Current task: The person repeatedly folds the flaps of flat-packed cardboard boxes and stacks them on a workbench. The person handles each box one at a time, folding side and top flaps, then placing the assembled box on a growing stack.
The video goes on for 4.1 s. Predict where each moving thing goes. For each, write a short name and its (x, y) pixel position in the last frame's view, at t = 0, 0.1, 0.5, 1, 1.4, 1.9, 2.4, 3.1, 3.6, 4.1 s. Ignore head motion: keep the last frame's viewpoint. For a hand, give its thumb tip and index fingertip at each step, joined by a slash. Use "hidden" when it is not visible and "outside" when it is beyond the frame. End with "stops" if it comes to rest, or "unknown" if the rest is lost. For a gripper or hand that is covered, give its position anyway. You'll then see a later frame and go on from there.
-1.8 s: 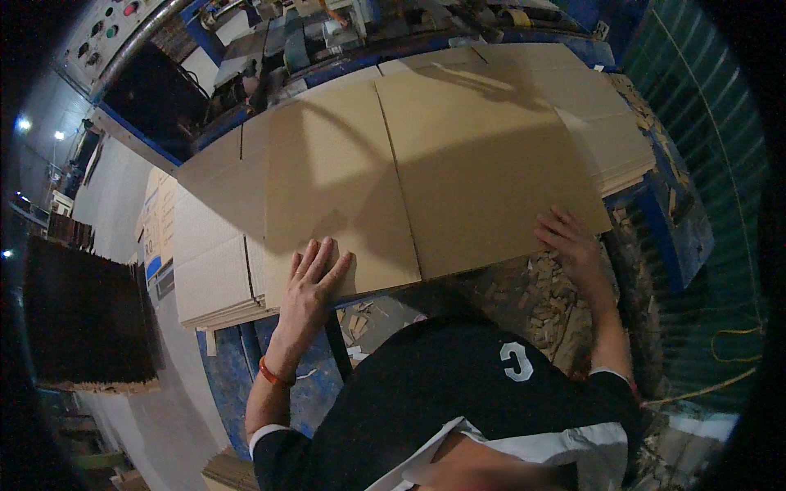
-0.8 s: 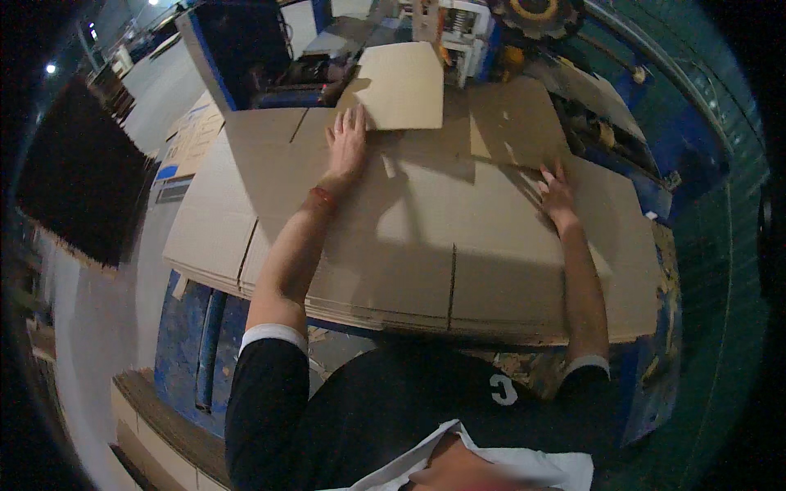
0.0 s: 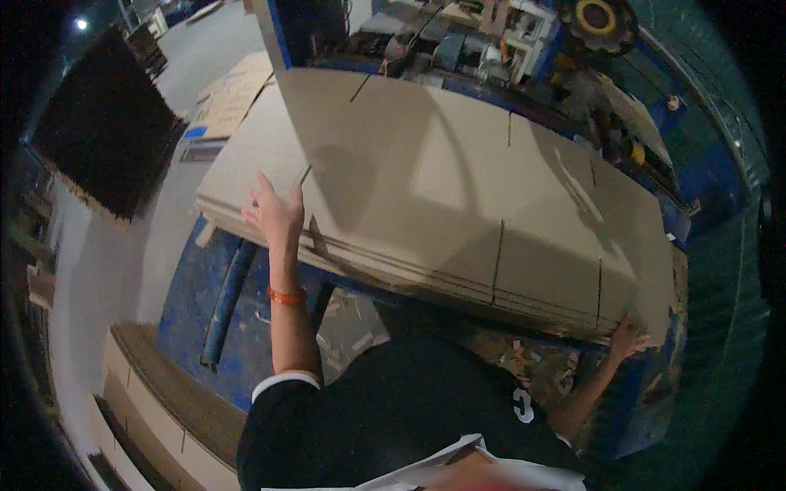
flat cardboard box blank: (448, 190) (451, 185) (474, 174) (509, 235) (520, 217) (526, 147) (546, 96) hidden hidden hidden
flat cardboard box blank: hidden hidden (305, 146) (305, 146) (305, 146) (305, 146) (305, 146) (527, 214) (509, 208) (498, 215)
left hand: (298, 186)/(255, 173) (294, 176)/(251, 164) (234, 157)/(234, 151) (313, 245)/(313, 222) (368, 260)/(403, 245) (412, 150)/(434, 132) (305, 146)/(280, 122) (213, 167)/(194, 169) (222, 164)/(227, 161) (347, 258)/(376, 240)
right hand: (626, 315)/(637, 324) (631, 314)/(642, 324) (656, 308)/(660, 309) (584, 350)/(591, 341) (555, 332)/(554, 308) (570, 233)/(578, 204) (610, 259)/(633, 249) (648, 309)/(657, 313) (694, 314)/(703, 308) (529, 329)/(531, 310)

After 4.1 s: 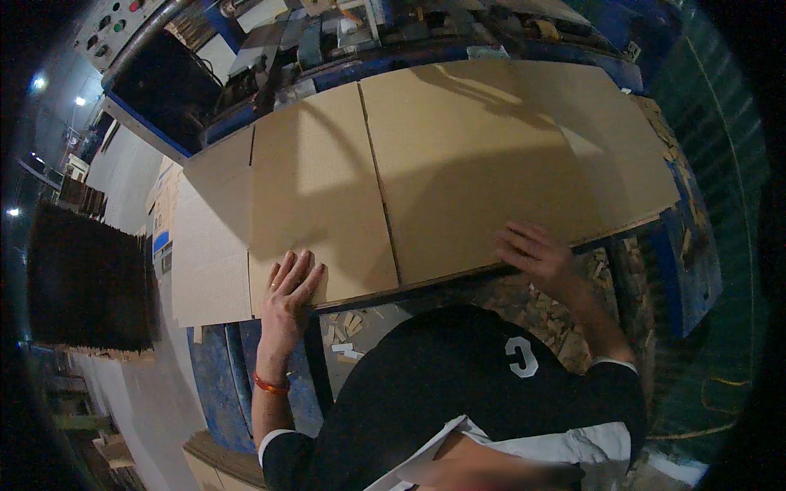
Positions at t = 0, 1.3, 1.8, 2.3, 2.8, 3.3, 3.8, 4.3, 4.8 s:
flat cardboard box blank: (211, 233) (211, 233) (299, 210) (345, 174) (388, 215) (411, 170) (391, 99) (392, 66) (380, 18)
left hand: (306, 292)/(318, 264) (260, 265)/(224, 285) (261, 249)/(237, 253) (188, 225)/(167, 211) (233, 291)/(226, 271) (320, 270)/(335, 237) (311, 172)/(315, 134) (305, 123)/(281, 92) (214, 273)/(187, 279)
right hand: (512, 267)/(501, 249) (372, 153)/(358, 133) (412, 136)/(404, 115) (625, 144)/(628, 135) (608, 256)/(616, 232) (529, 260)/(515, 226) (513, 153)/(505, 116) (483, 110)/(484, 92) (608, 196)/(634, 191)

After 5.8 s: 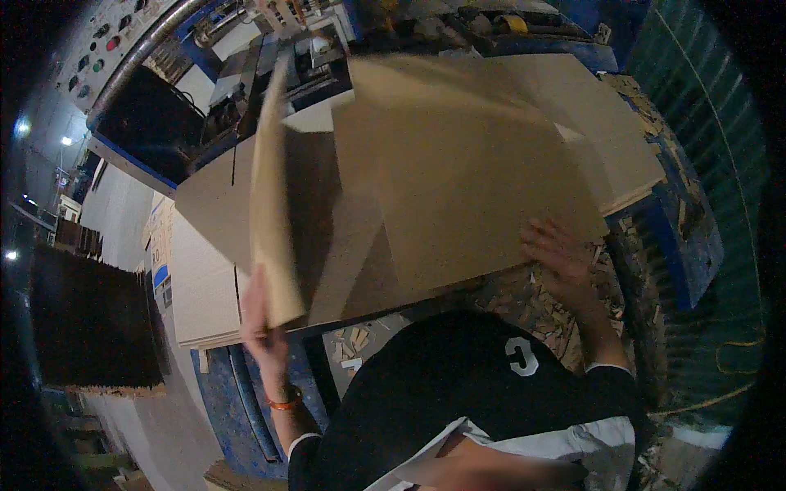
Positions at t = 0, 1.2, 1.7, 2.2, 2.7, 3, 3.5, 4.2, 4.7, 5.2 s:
flat cardboard box blank: (411, 190) (357, 59) hidden hidden hidden hidden hidden hidden hidden hidden
flat cardboard box blank: (211, 252) (211, 252) (350, 205) (356, 177) (401, 194) (403, 184) (373, 119) (373, 99) (359, 45) hidden
flat cardboard box blank: hidden hidden hidden (206, 258) (206, 258) (206, 258) (206, 258) (206, 258) (206, 258) (324, 236)
left hand: (272, 312)/(263, 285) (262, 180)/(230, 163) (213, 286)/(189, 304) (170, 316)/(177, 303) (276, 300)/(269, 275) (311, 294)/(319, 264) (297, 203)/(294, 170) (249, 240)/(208, 249) (250, 278)/(218, 295) (219, 255)/(182, 268)
right hand: (546, 256)/(538, 241) (502, 136)/(495, 101) (608, 185)/(627, 174) (645, 120)/(650, 105) (549, 255)/(537, 244) (552, 239)/(533, 227) (512, 149)/(500, 123) (496, 130)/(494, 102) (494, 118)/(490, 94) (481, 162)/(468, 135)

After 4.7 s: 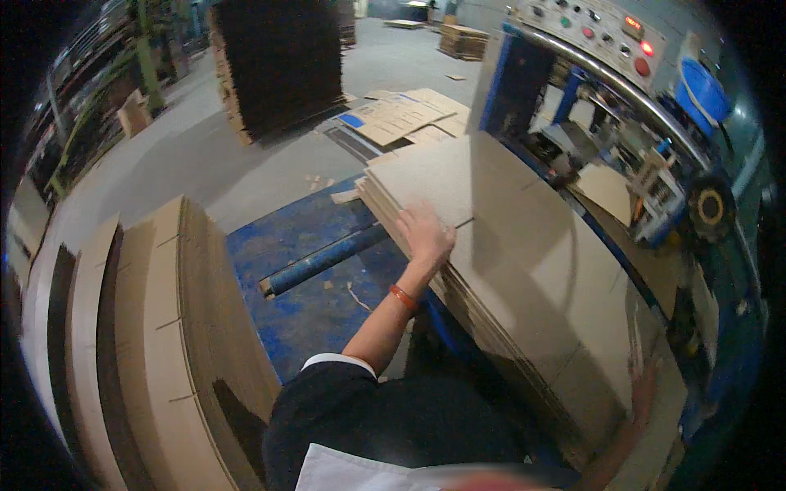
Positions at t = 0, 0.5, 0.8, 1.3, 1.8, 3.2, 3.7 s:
flat cardboard box blank: (540, 282) (551, 289) (554, 245) (516, 215) (536, 294) (617, 267) (614, 196)
left hand: (451, 228)/(423, 199) (478, 197)/(453, 162) (466, 152)/(425, 143) (462, 187)/(454, 171) (451, 237)/(458, 217) (540, 238)/(565, 218) (505, 201)/(499, 175)
right hand: (625, 367)/(640, 354) (602, 374)/(616, 355) (549, 353)/(557, 328) (507, 334)/(504, 309) (589, 411)/(602, 388) (628, 361)/(632, 343) (570, 313)/(567, 286)

